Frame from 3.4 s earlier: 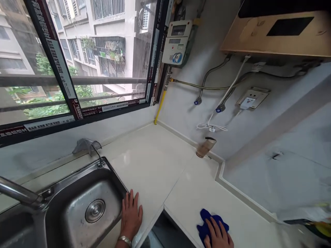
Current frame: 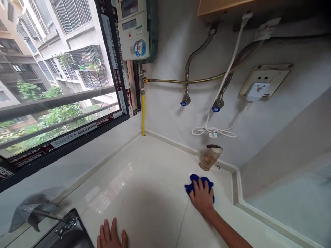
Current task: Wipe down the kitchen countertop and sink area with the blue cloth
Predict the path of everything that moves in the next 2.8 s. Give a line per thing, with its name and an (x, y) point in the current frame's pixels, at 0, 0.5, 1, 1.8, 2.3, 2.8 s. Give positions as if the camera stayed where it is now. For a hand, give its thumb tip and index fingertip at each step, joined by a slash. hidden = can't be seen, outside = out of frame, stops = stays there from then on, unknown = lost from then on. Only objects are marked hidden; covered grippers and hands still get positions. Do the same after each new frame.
blue cloth: (200, 187) (190, 169) (176, 156) (110, 198) (134, 200) (216, 247)
right hand: (194, 191)/(196, 181) (185, 172)/(186, 164) (170, 157)/(173, 152) (103, 214)/(98, 204) (129, 213)/(126, 202) outside/(208, 234)

